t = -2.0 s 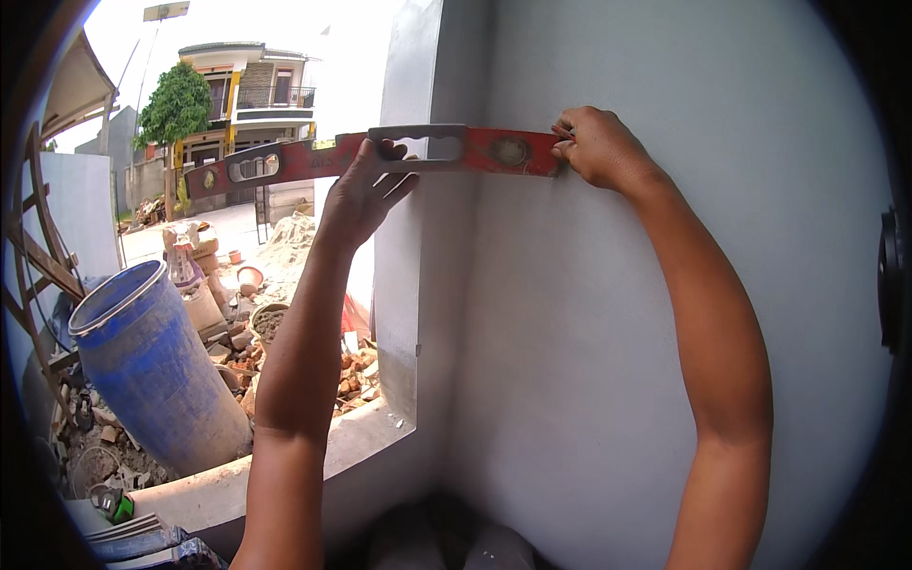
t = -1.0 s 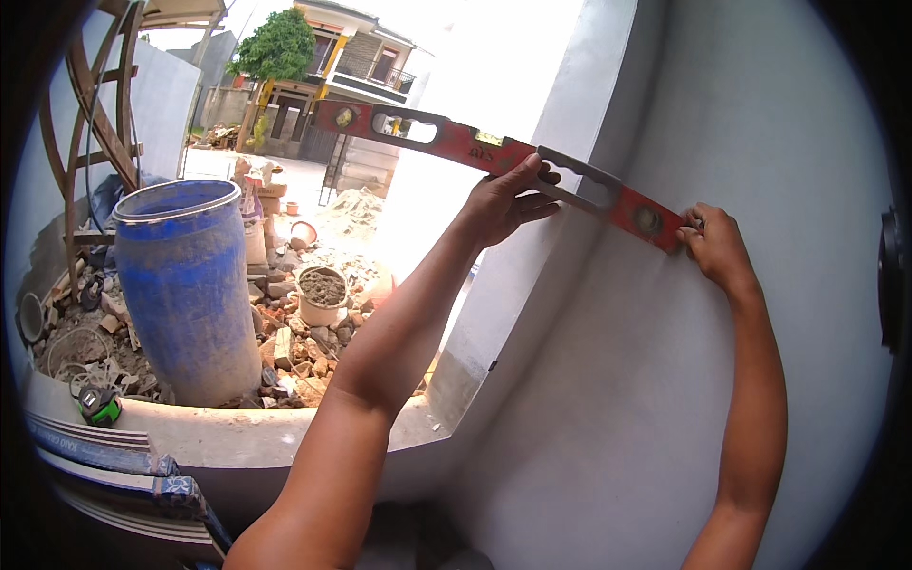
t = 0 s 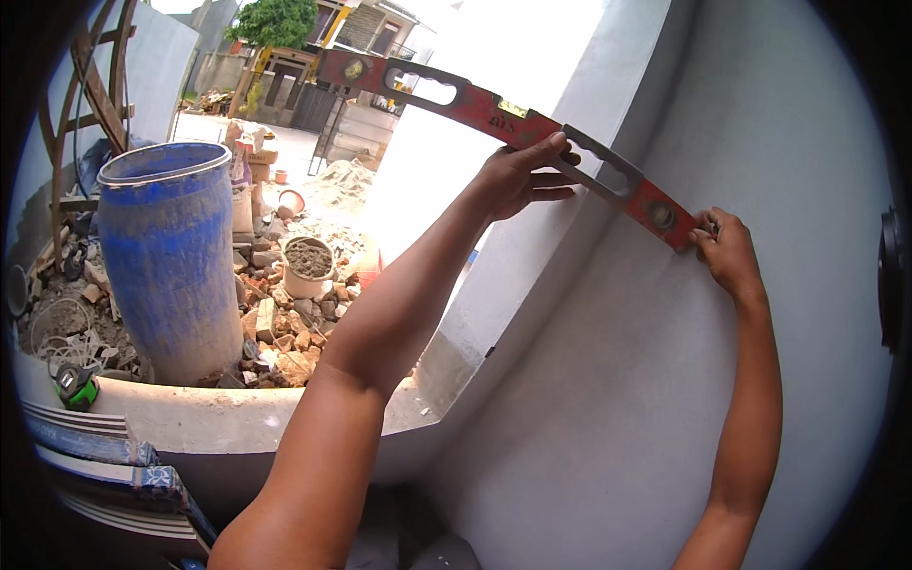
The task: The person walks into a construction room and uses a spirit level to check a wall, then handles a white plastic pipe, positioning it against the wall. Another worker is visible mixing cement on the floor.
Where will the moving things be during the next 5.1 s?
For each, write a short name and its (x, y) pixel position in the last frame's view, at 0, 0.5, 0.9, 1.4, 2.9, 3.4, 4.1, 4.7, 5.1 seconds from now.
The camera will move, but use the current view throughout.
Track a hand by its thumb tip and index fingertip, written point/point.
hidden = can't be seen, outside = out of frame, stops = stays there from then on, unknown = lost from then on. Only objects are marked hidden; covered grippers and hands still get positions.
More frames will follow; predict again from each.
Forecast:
left hand: (556, 134)/(568, 151) (553, 129)/(569, 152) (553, 129)/(567, 151) (543, 129)/(560, 146) (539, 127)/(553, 139) (539, 128)/(554, 146) (545, 133)/(559, 148) (558, 135)/(569, 152) (562, 134)/(571, 147)

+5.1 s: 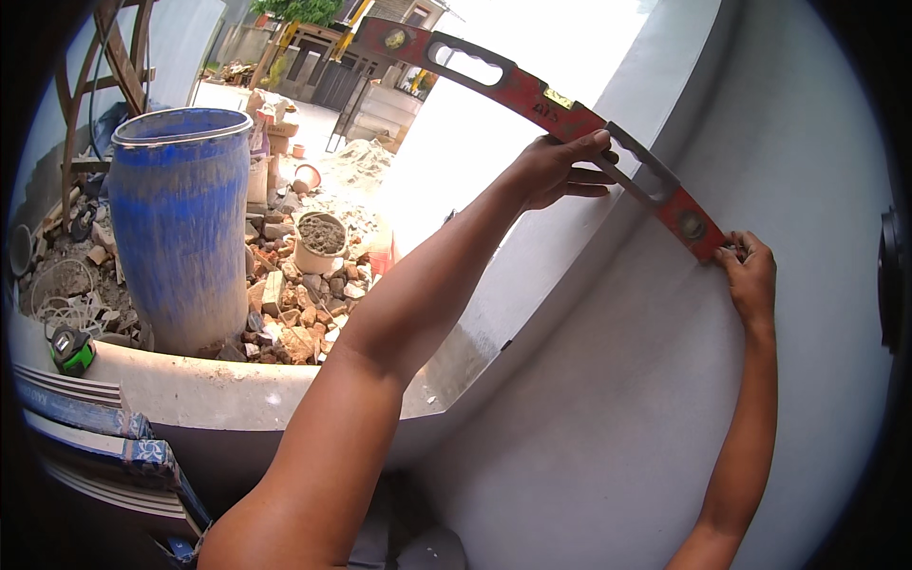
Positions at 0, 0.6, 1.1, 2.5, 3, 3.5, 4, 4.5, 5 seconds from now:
red spirit level: (551, 110) (554, 111) (551, 110) (538, 106) (541, 103) (542, 105) (547, 107) (458, 64) (477, 284)
red pencil: (737, 249) (754, 274) (677, 280) (638, 238) (639, 235) (639, 236) (621, 344) (632, 479) (643, 460)
left hand: (601, 132)/(607, 147) (598, 130)/(605, 151) (578, 124)/(590, 141) (570, 117)/(578, 132) (572, 118)/(580, 132) (573, 118)/(581, 132) (576, 120)/(586, 138) (495, 68)/(521, 80) (482, 336)/(500, 320)
right hand: (722, 246)/(723, 240) (754, 245)/(740, 242) (679, 266)/(658, 266) (636, 217)/(628, 203) (638, 215)/(629, 201) (638, 215)/(628, 203) (631, 318)/(605, 329) (626, 464)/(603, 487) (611, 443)/(613, 427)

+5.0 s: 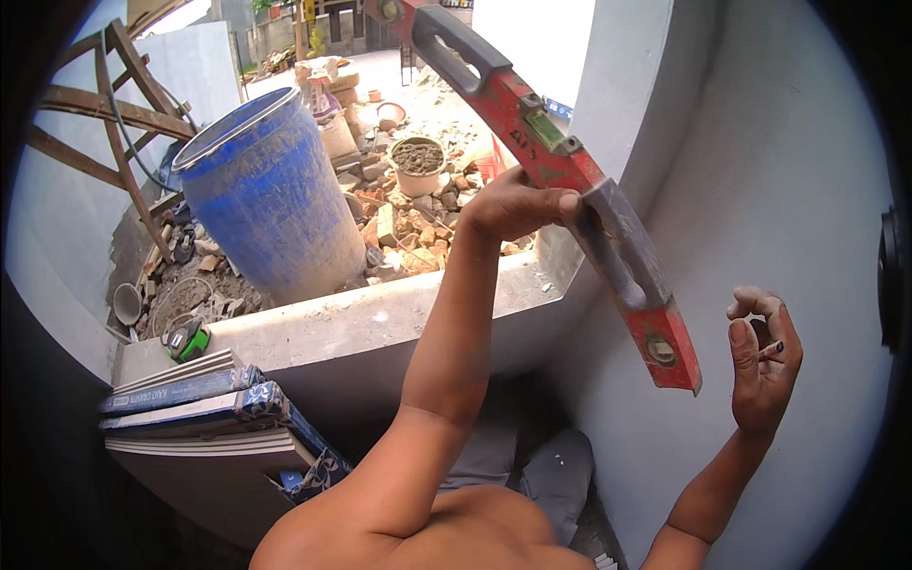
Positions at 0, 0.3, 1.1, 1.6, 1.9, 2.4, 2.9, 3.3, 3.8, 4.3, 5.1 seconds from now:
red spirit level: (534, 140) (482, 261) (364, 310) (345, 304) stops
red pencil: (767, 352) (615, 315) (447, 299) (638, 274) (675, 309) (713, 349) (691, 364) (456, 225) (47, 161) hidden hidden
translucent white plastic hose: (192, 311) (192, 311) (192, 311) (192, 311) (192, 311) (192, 311) (192, 311) (192, 311) (192, 311) hidden (43, 202)
left hand: (563, 200)/(586, 181) (562, 299)/(574, 267) (539, 424)/(541, 397) (486, 345)/(469, 304) (304, 346)/(261, 331) (294, 361)/(263, 347) unknown
right hand: (730, 325)/(734, 304) (588, 320)/(590, 289) (454, 305)/(450, 283) (629, 270)/(617, 250) unknown

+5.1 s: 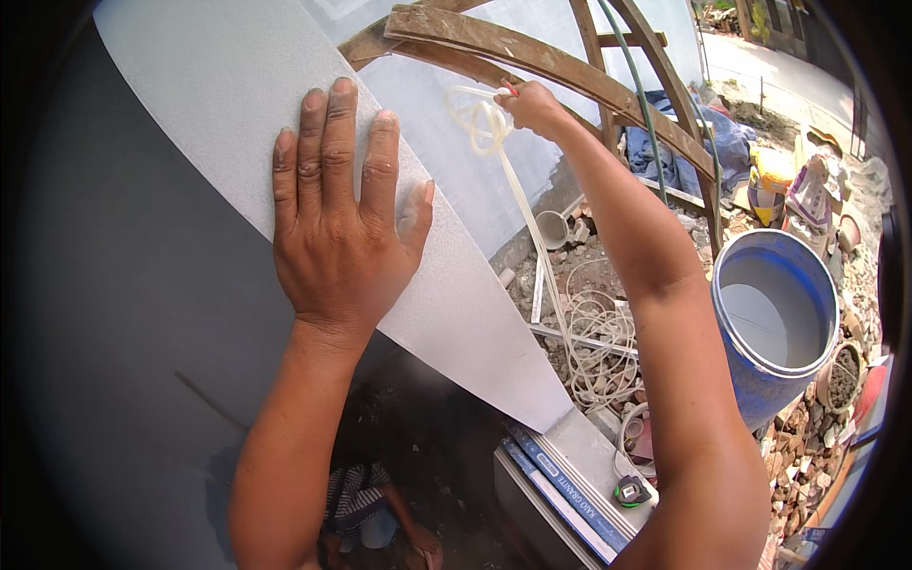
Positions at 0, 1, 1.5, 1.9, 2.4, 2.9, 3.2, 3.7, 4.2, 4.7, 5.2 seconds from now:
translucent white plastic hose: (502, 150) hidden hidden hidden hidden hidden outside outside outside outside hidden
left hand: (419, 183)/(389, 119) outside/(807, 506) unknown

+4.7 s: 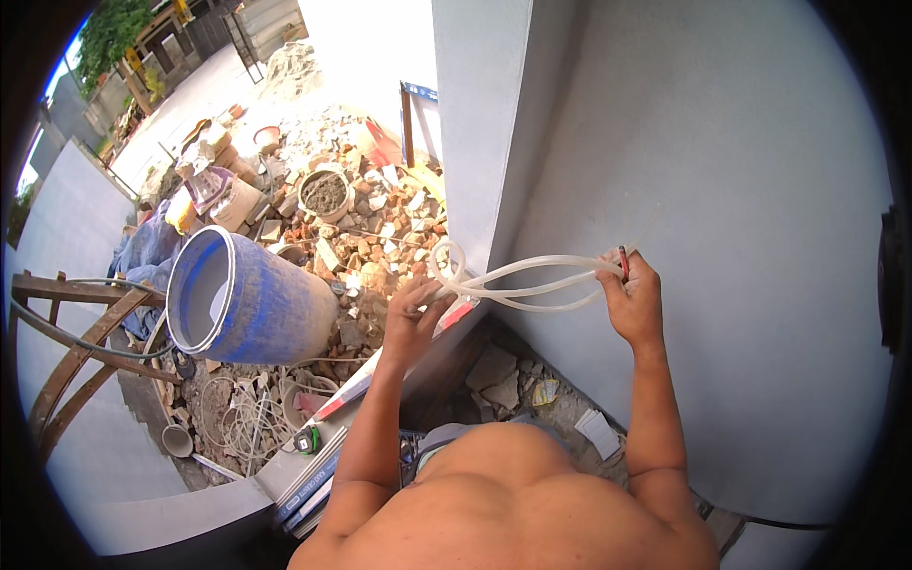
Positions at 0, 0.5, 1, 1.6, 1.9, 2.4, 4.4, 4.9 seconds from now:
red pencil: (624, 264) (672, 190) (769, 1) outside outside (537, 233) hidden hidden
translucent white plastic hose: (492, 285) (503, 209) (685, 233) (391, 45) (417, 113) (327, 116) (495, 45) (379, 14)
left hand: (454, 302)/(459, 286) (401, 241)/(400, 225) (476, 306)/(496, 267) unknown
right hand: (593, 264)/(600, 274) (660, 192)/(668, 170) outside unknown

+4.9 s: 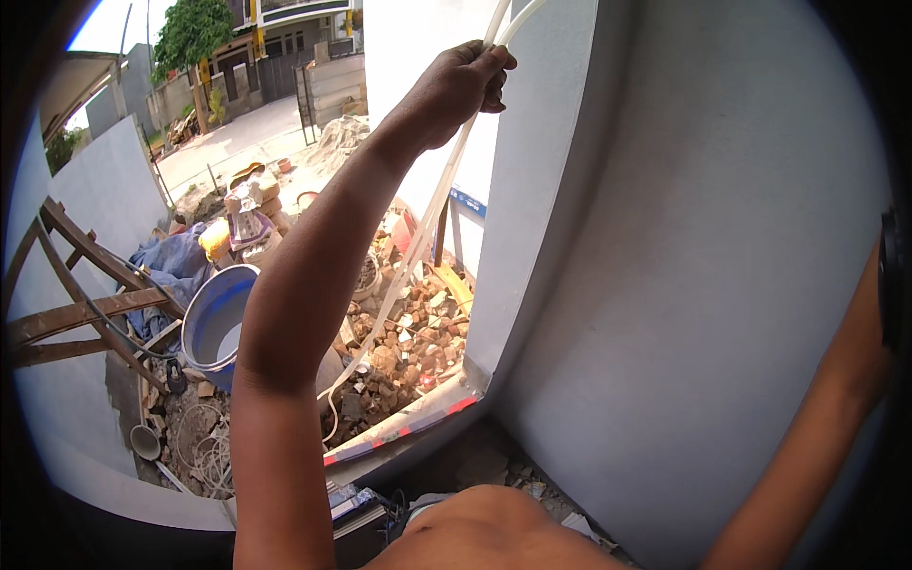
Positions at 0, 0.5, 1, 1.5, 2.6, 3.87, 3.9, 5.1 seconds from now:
red pencil: hidden (842, 162) (670, 238) (557, 279) hidden hidden hidden hidden
translucent white plastic hose: (463, 142) (498, 162) (563, 185) (577, 213) (520, 286) (504, 341) (505, 340) (494, 351)
left hand: (501, 50)/(512, 72) outside/(582, 10) outside (633, 8)/(612, 38) (550, 308)/(536, 304) (527, 280)/(508, 272) (529, 280)/(510, 273) (532, 291)/(512, 282)

